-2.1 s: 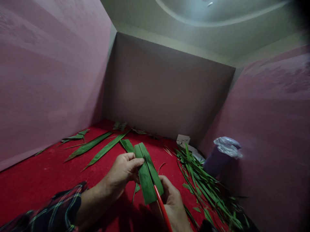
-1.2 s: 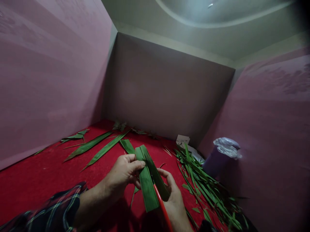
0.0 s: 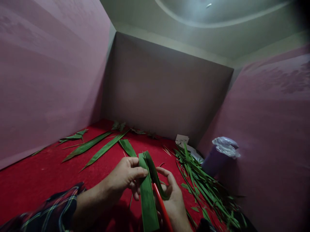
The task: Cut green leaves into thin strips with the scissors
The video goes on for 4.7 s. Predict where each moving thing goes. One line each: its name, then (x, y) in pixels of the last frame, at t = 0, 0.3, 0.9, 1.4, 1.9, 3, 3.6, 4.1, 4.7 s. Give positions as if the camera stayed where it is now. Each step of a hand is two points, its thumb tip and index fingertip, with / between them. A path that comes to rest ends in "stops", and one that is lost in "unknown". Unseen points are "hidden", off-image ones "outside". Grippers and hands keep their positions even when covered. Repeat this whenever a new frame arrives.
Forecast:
scissors with red and yellow handles: (156, 190) (157, 189) (158, 189) (159, 189) (159, 188) (172, 177) (175, 165) (172, 169) (181, 176)
wide green leaf strip: hidden (147, 197) (149, 197) (149, 197) (148, 197) (122, 158) (121, 155) stops
narrow green leaf strip: (155, 174) (155, 172) (156, 171) (155, 172) (159, 170) (131, 169) (133, 169) (136, 162) (139, 157)
narrow green leaf strip: hidden hidden hidden hidden hidden (152, 173) (152, 173) (152, 173) (154, 166)
left hand: (151, 172)/(150, 174) (152, 178)/(156, 177) (151, 178)/(155, 178) (150, 180)/(156, 177) (151, 181)/(153, 181) (120, 150)/(117, 153) (135, 165)/(129, 166) (132, 163)/(131, 166) (140, 159)/(139, 157)
right hand: (143, 190)/(157, 170) (143, 189)/(157, 170) (143, 189)/(156, 171) (145, 191)/(154, 174) (146, 192)/(154, 182) (167, 169)/(170, 166) (178, 169)/(178, 163) (173, 169)/(171, 168) (162, 171)/(161, 173)

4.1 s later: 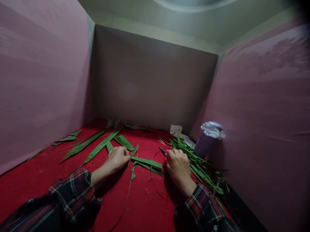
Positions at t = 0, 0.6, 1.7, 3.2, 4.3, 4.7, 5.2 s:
scissors with red and yellow handles: (165, 157) (174, 162) stops
narrow green leaf strip: (132, 155) (133, 149) (146, 163) (144, 161) (147, 166) stops
left hand: (128, 156)/(128, 159) (134, 152)/(133, 149) (146, 161)/(144, 165) (144, 164)/(141, 167) (148, 169)/(147, 169) (149, 169)/(150, 171) (147, 169)/(148, 175)
right hand: (166, 157)/(165, 156) (156, 159)/(155, 160) (146, 164)/(149, 167) (148, 169)/(143, 169) (147, 169)/(147, 176) (148, 169)/(149, 176) (147, 169)/(151, 176)

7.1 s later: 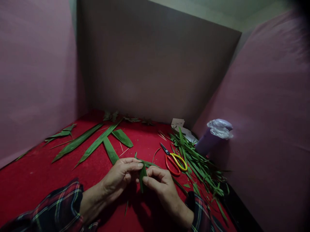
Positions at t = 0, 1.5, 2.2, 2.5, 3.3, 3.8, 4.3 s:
scissors with red and yellow handles: (173, 159) (167, 153) (163, 158) (149, 175) stops
narrow green leaf strip: (142, 177) (141, 171) (135, 167) (132, 166) (134, 169) stops
left hand: (145, 166)/(142, 168) (142, 160)/(139, 167) (138, 156)/(133, 161) (135, 155)/(131, 158) (137, 157)/(133, 160) stops
right hand: (144, 179)/(147, 185) (168, 161)/(164, 159) (158, 164)/(161, 150) (149, 184)/(144, 177) (145, 185)/(142, 178) (147, 186)/(143, 177) (140, 188)/(142, 179)

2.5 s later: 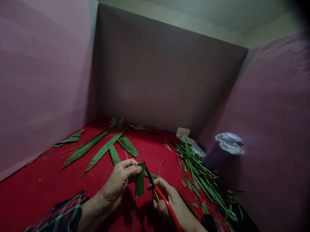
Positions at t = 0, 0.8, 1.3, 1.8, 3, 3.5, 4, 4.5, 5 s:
scissors with red and yellow handles: (158, 191) (157, 192) (157, 192) (157, 192) (176, 170) (183, 172) stops
narrow green leaf strip: (140, 180) (142, 183) (142, 183) (142, 183) (144, 183) (145, 183) (145, 181) (150, 179) (148, 181)
left hand: (143, 167)/(139, 170) (145, 170)/(140, 173) (146, 170)/(141, 173) (146, 170)/(141, 174) (147, 170)/(142, 175) (147, 171)/(144, 176) (148, 170)/(144, 174) (149, 172)/(150, 175) (149, 173)/(149, 177)
right hand: (159, 203)/(152, 192) (155, 203)/(150, 193) (157, 205)/(150, 192) (148, 205)/(149, 194) (174, 173)/(175, 166) (173, 170)/(169, 170) (149, 187)/(151, 194) (153, 185)/(155, 193) (153, 183)/(153, 188)

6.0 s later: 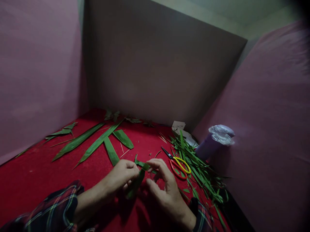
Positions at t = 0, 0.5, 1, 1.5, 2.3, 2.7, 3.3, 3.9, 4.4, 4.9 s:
narrow green leaf strip: (141, 173) (148, 169) (152, 158) (152, 145) (150, 145) (153, 146) (152, 145) (155, 147) stops
left hand: (143, 174)/(138, 178) (141, 173)/(140, 174) (140, 158)/(140, 162) (139, 142)/(141, 143) (137, 146)/(139, 145) (139, 144)/(141, 144) (138, 142)/(141, 141) (113, 138)/(114, 140) (114, 145)/(107, 142) (121, 143)/(115, 138)
right hand: (149, 177)/(147, 166) (156, 163)/(157, 172) (161, 157)/(161, 159) (163, 159)/(161, 158) (163, 159)/(160, 161) (163, 160)/(160, 161) (162, 160)/(160, 161) (162, 160)/(160, 163) stops

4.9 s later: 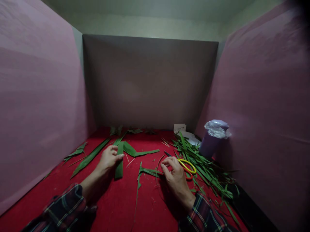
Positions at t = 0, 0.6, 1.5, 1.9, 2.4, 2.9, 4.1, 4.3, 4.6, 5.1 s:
wide green leaf strip: (120, 160) (151, 165) (144, 172) (146, 169) (145, 163) (146, 161) (141, 168) (140, 166) (140, 165) (142, 161)
left hand: (125, 154)/(121, 150) (152, 164)/(150, 165) (148, 163)/(146, 170) (152, 170)/(150, 173) (151, 168)/(150, 170) (152, 167)/(151, 171) (150, 171)/(149, 168) (149, 170)/(148, 167) (150, 169)/(148, 166) (151, 165)/(150, 174)
right hand: (163, 164)/(162, 167) (155, 172)/(155, 179) (152, 176)/(156, 182) (153, 173)/(156, 180) (153, 173)/(155, 178) (155, 170)/(158, 179) (154, 170)/(153, 181) (151, 176)/(154, 181) (151, 178)/(154, 183) (158, 174)/(157, 176)

